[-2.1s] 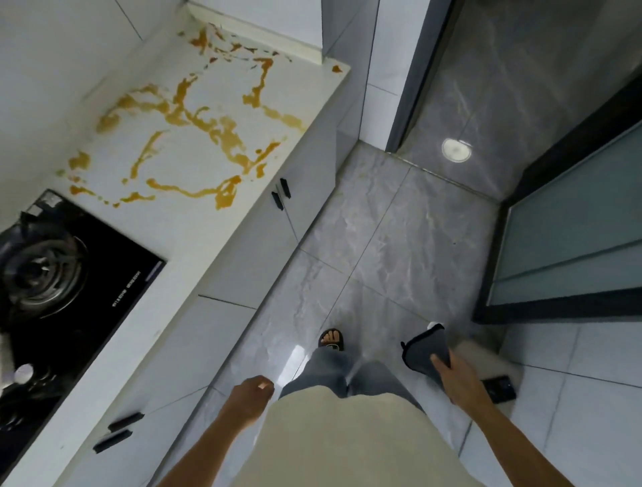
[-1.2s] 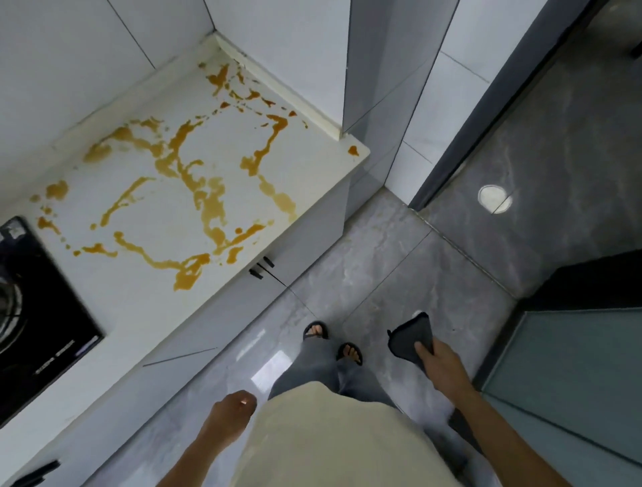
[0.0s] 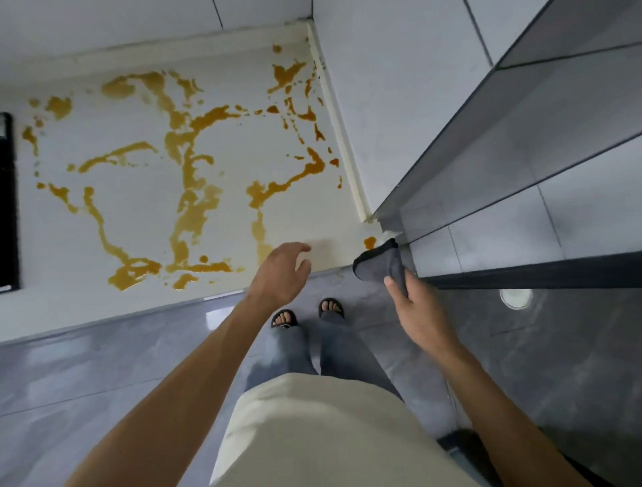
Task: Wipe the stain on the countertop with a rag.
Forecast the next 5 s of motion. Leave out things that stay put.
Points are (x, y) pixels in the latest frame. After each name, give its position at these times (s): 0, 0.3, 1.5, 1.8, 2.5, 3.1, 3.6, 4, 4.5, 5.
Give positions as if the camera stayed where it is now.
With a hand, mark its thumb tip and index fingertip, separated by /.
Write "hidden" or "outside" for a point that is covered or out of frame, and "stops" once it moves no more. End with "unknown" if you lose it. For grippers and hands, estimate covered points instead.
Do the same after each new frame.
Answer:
dark gray rag with green trim: (380, 265) (358, 245) (319, 179) (307, 174) (311, 187) (281, 178) (253, 199) (258, 259) (249, 229) (199, 214)
left hand: (304, 260)/(306, 247) (315, 269)/(314, 241) (316, 265)/(307, 238) (317, 266)/(304, 235) (320, 267)/(305, 232) (323, 265)/(304, 236) (339, 251)/(316, 231) (342, 252)/(322, 237) (333, 254)/(317, 239) (324, 258)/(309, 239)
right hand: (388, 276)/(390, 290) (358, 274)/(347, 239) (302, 198)/(303, 171) (289, 195)/(289, 167) (293, 209)/(292, 180) (269, 204)/(262, 177) (250, 229)/(231, 204) (269, 286)/(238, 279) (254, 259)/(226, 246) (199, 243)/(175, 226)

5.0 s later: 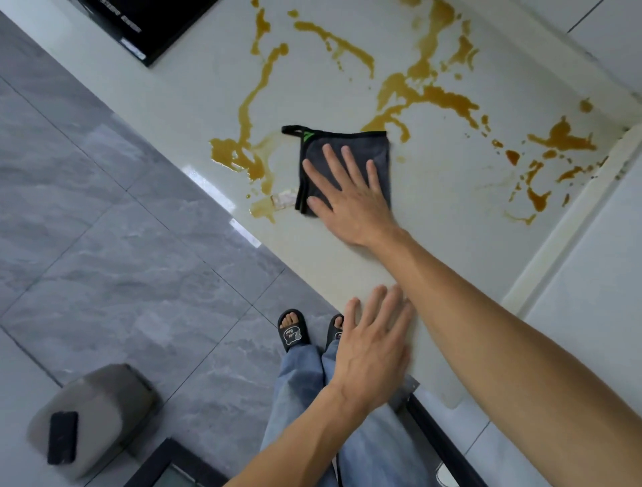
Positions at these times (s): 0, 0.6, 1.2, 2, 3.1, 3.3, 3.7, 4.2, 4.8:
dark gray rag with green trim: (344, 173) (392, 153) (282, 184) (370, 144) (431, 156) (500, 208) (479, 191) (474, 156) (459, 180)
left hand: (398, 345)/(404, 309) (372, 309)/(365, 268) (372, 311)/(367, 278) (370, 311)/(363, 269) (368, 228)/(363, 193) stops
right hand: (314, 197)/(313, 159) (355, 173)/(363, 137) (256, 220)/(244, 183) (333, 165)/(344, 127) (389, 165)/(409, 133) (453, 211)/(480, 185) (435, 198)/(459, 169) (431, 155)/(458, 130) (477, 146)/(493, 149)

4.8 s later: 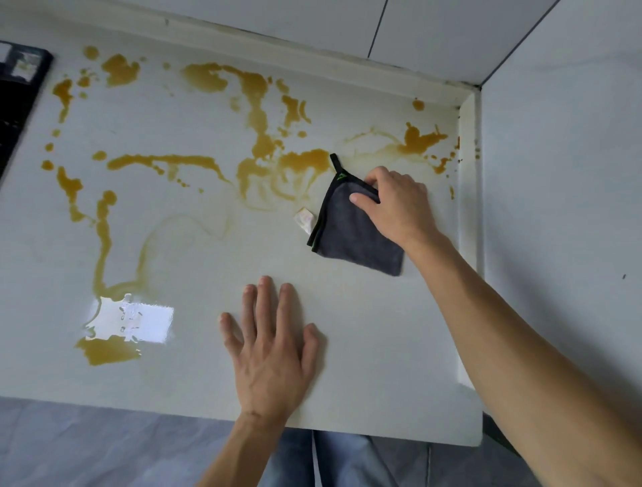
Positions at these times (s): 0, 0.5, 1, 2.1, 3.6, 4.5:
dark gray rag with green trim: (358, 226) (405, 134) (368, 217) (330, 241) (428, 139) (402, 150)
right hand: (354, 192)/(369, 184) (402, 138)/(412, 121) (379, 231)/(372, 206) (299, 261)/(300, 223) (400, 140)/(415, 111) (376, 147)/(385, 117)

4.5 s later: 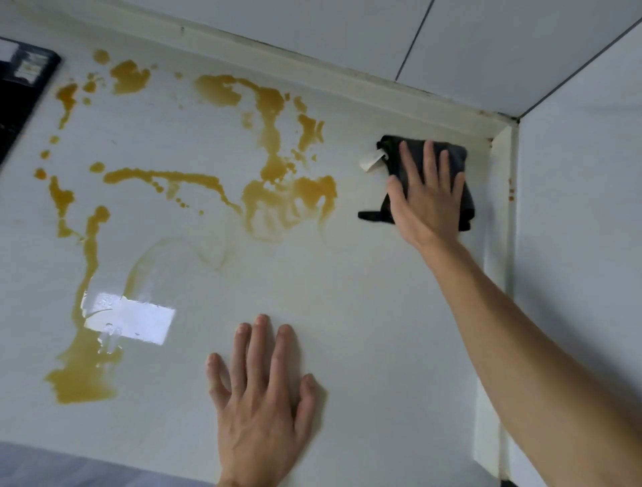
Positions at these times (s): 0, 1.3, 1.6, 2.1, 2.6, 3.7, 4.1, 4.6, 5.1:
dark gray rag with green trim: (426, 183) (329, 206) (305, 261) (303, 263) (297, 280) (301, 190) (310, 271) (323, 253) (288, 235)
right hand: (398, 178)/(410, 145) (293, 209)/(309, 172) (262, 280)/(289, 231) (295, 307)/(295, 283) (327, 249)/(322, 251) (253, 193)/(267, 177) (287, 257)/(294, 247) (310, 262)/(299, 218) (272, 237)/(278, 190)

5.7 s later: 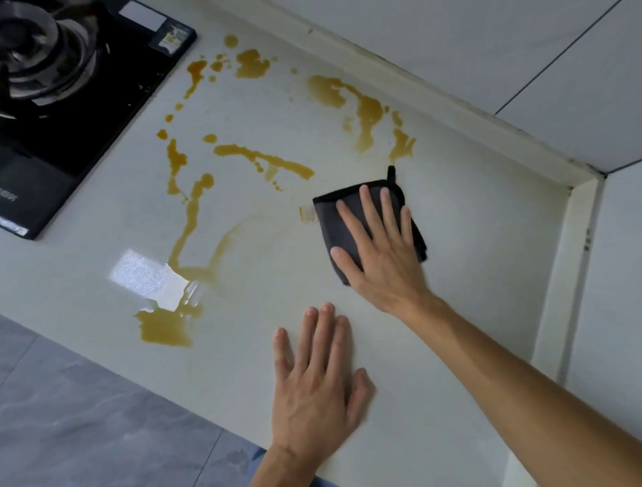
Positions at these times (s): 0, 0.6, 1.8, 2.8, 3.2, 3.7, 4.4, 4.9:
dark gray rag with green trim: (369, 231) (361, 218) (337, 129) (326, 122) (290, 212) (277, 246) (245, 260) (200, 261)
left hand: (353, 368)/(333, 319) (353, 370)/(335, 319) (354, 369)/(336, 317) (356, 370)/(335, 317) (356, 369)/(334, 319) (342, 375)/(328, 329) (315, 391)/(290, 346) (317, 393)/(288, 345)
right hand: (339, 246)/(348, 200) (333, 237)/(335, 195) (305, 140)/(316, 102) (300, 140)/(294, 103) (280, 244)/(254, 206) (265, 278)/(238, 240) (232, 292)/(202, 255) (188, 294)/(158, 258)

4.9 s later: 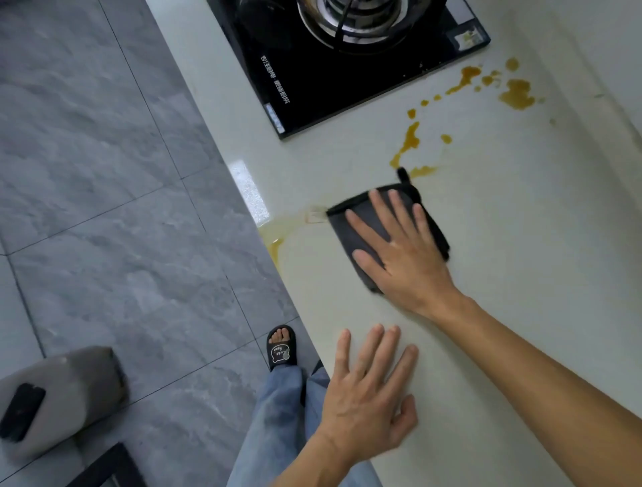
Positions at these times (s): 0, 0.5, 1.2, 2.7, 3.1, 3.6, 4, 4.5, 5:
dark gray rag with green trim: (386, 234) (324, 197) (421, 186) (467, 169) (466, 171) (482, 158) (505, 131) (501, 170) (538, 89)
left hand: (405, 399)/(406, 345) (401, 402)/(406, 347) (392, 302)/(393, 271) (391, 306)/(396, 270) (391, 306)/(397, 268) (391, 306)/(397, 268) (391, 306)/(397, 268) (389, 308)/(398, 269) (379, 330)/(382, 288)
right hand: (360, 252)/(356, 210) (297, 219)/(289, 179) (385, 191)/(398, 154) (507, 146)/(534, 127) (489, 138)/(505, 155) (513, 118)/(529, 124) (509, 161)/(508, 136) (454, 185)/(479, 139) (506, 90)/(528, 55)

